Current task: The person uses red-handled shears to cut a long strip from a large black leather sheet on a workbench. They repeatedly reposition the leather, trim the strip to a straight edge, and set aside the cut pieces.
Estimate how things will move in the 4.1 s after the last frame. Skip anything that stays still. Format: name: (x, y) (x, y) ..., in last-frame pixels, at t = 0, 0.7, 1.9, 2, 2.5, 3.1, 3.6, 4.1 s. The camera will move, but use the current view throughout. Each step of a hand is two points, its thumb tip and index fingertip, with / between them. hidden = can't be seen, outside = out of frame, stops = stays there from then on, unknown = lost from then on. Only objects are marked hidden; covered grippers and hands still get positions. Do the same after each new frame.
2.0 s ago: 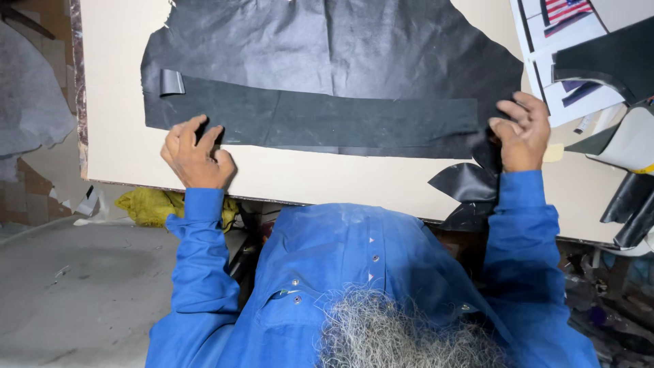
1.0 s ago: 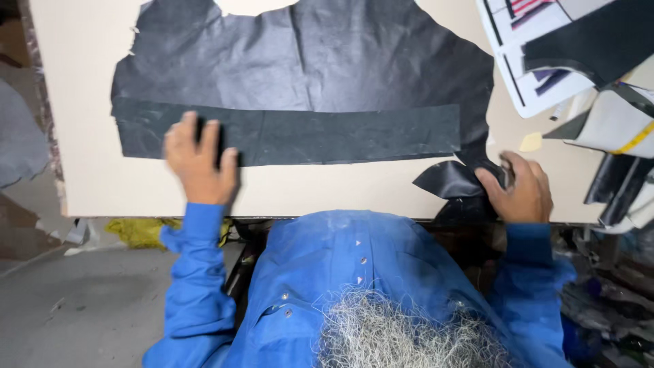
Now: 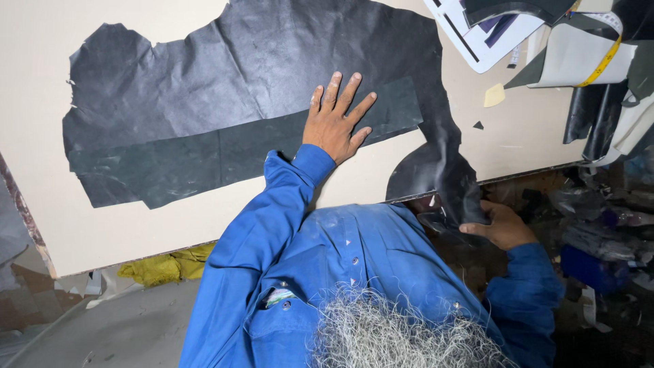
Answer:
left hand: (369, 130)/(374, 94) (367, 130)/(372, 92) (221, 151)/(186, 130) stops
right hand: (462, 227)/(469, 209) (466, 90)/(474, 76) (428, 109)/(435, 90) (426, 109)/(434, 90) (424, 113)/(431, 93) (421, 105)/(424, 88) (418, 104)/(424, 84) (422, 114)/(424, 93)

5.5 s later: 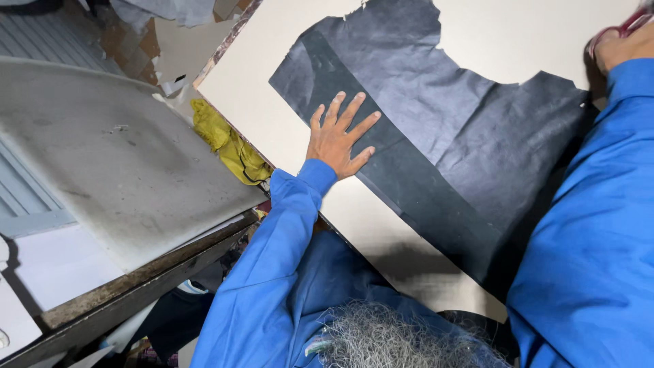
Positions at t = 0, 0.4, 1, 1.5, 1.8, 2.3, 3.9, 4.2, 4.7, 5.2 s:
red-handled shears: (628, 26) (573, 142) (321, 207) (287, 154) (290, 152) (310, 146) hidden (393, 301) (421, 304) (482, 291)
small black leather offcut: hidden hidden hidden hidden hidden hidden (313, 54) (395, 12) stops
left hand: (372, 152)/(380, 117) (371, 151)/(376, 112) (285, 110)/(290, 96) (286, 110)/(286, 104) (286, 108)/(286, 102) (287, 108)/(287, 101) (288, 31)/(288, 25) (430, 126)/(461, 114) (482, 247)/(520, 265) (482, 244)/(520, 260)
right hand: (605, 74)/(631, 79) (511, 178)/(509, 180) (327, 231)/(315, 242) (273, 168)/(265, 186) (276, 167)/(270, 187) (304, 158)/(301, 179) unknown

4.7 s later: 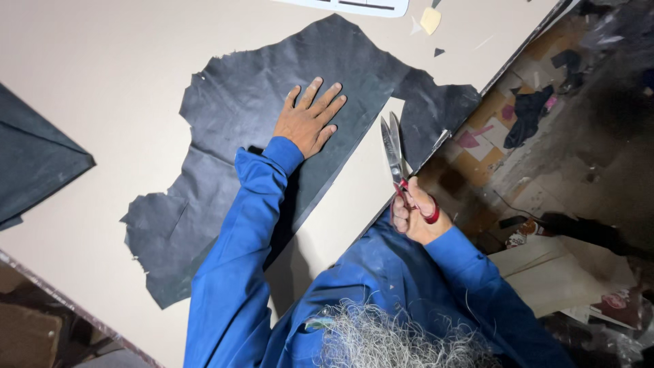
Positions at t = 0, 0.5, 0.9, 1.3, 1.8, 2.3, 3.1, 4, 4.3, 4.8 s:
red-handled shears: (399, 172) (370, 126) (372, 121) (391, 106) (450, 67) (435, 36) outside outside (391, 15) (377, 41)
irregular black leather scrap: hidden hidden hidden (434, 106) (425, 117) outside stops
left hand: (334, 126)/(344, 94) (332, 126)/(340, 94) (333, 126)/(340, 95) (333, 126)/(342, 95) (337, 125)/(346, 94) (381, 133)/(348, 121) (395, 104)/(359, 100) stops
right hand: (417, 177)/(406, 199) (366, 128)/(356, 150) (366, 125)/(357, 146) (386, 119)/(382, 137) (448, 101)/(472, 83) outside outside outside (419, 6)/outside (406, 37)/(412, 14)

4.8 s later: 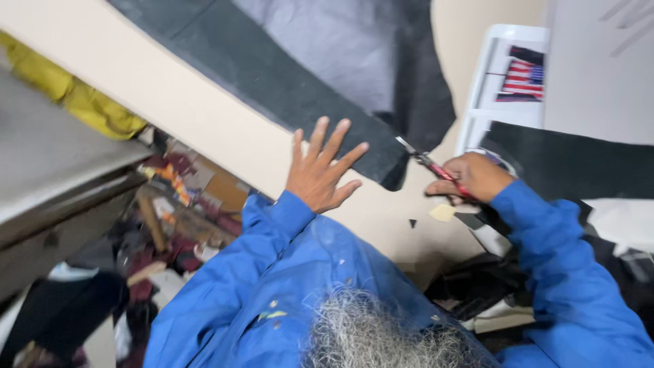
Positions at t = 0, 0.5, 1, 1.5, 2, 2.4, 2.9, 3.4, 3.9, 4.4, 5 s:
red-handled shears: (426, 162) (420, 152) (423, 158) (410, 146) (385, 126) (365, 109) (341, 97) (325, 77) (313, 65) (319, 69) (288, 44)
left hand: (359, 183)/(364, 144) (312, 130)/(294, 76) (305, 109)/(269, 47) (301, 105)/(261, 41) (301, 105)/(249, 41) (301, 105)/(244, 40) (301, 106)/(242, 41) (299, 102)/(241, 40) (293, 104)/(238, 41) (207, 27)/outside (203, 26)/outside
right hand: (428, 191)/(449, 195) (430, 189)/(441, 182) (425, 190)/(449, 193) (405, 176)/(428, 182) (383, 159)/(408, 165) (361, 147)/(388, 152) (337, 128)/(365, 138) (318, 111)/(350, 122) (312, 101)/(340, 107) (318, 106)/(346, 110) (288, 79)/(313, 86)

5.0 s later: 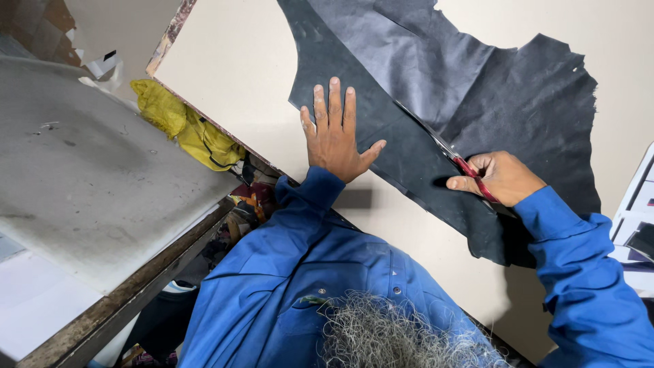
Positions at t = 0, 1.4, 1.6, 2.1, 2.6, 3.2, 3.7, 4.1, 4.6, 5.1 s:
red-handled shears: (452, 154) (402, 108) (400, 106) (388, 89) (372, 71) (351, 46) (406, 74) (301, 144) (254, 60) (246, 44)
left hand: (381, 142)/(348, 88) (379, 143)/(345, 87) (378, 143)/(344, 87) (379, 142)/(344, 88) (378, 139)/(343, 87) (378, 139)/(343, 88) (375, 141)/(343, 85) (250, 12)/outside outside outside
right hand: (451, 186)/(473, 192) (397, 137)/(418, 149) (391, 134)/(414, 146) (374, 116)/(399, 127) (356, 96)/(385, 109) (337, 70)/(363, 87) (383, 118)/(384, 137) (301, 157)/(296, 181) (237, 59)/(210, 80) (215, 30)/(199, 52)

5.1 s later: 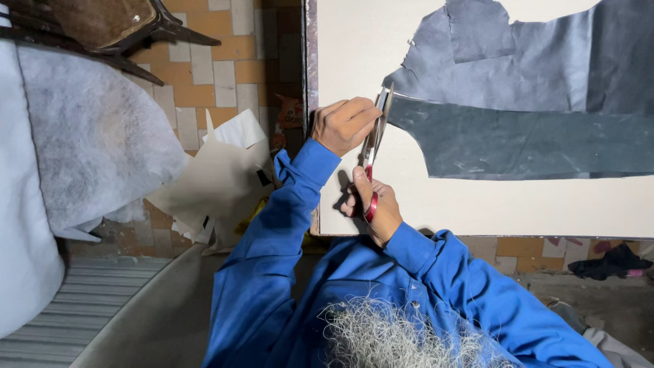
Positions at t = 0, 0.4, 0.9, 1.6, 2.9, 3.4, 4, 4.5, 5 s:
large black leather sheet: (572, 61) (572, 61) (572, 61) outside outside stops
dark green leather pattern strip: (536, 143) (536, 143) (536, 143) (536, 143) (576, 11) (507, 142) (499, 146) (506, 140) (525, 137)
red-handled shears: (368, 158) (366, 171) outside outside stops
long black leather strip: (533, 169) (533, 169) (533, 169) (533, 169) (579, 18) (498, 158) (488, 161) (494, 156) (513, 153)
left hand: (373, 118)/(376, 110) (356, 107)/(363, 97) (409, 77)/(370, 52) (640, 13)/outside outside (390, 97)/(375, 104) (358, 105)/(325, 101) (372, 101)/(353, 97) (379, 119)/(370, 118)
right hand: (360, 170)/(350, 192) (361, 189)/(364, 211) (632, 215)/(626, 224) outside (627, 200)/(630, 189) outside outside outside outside

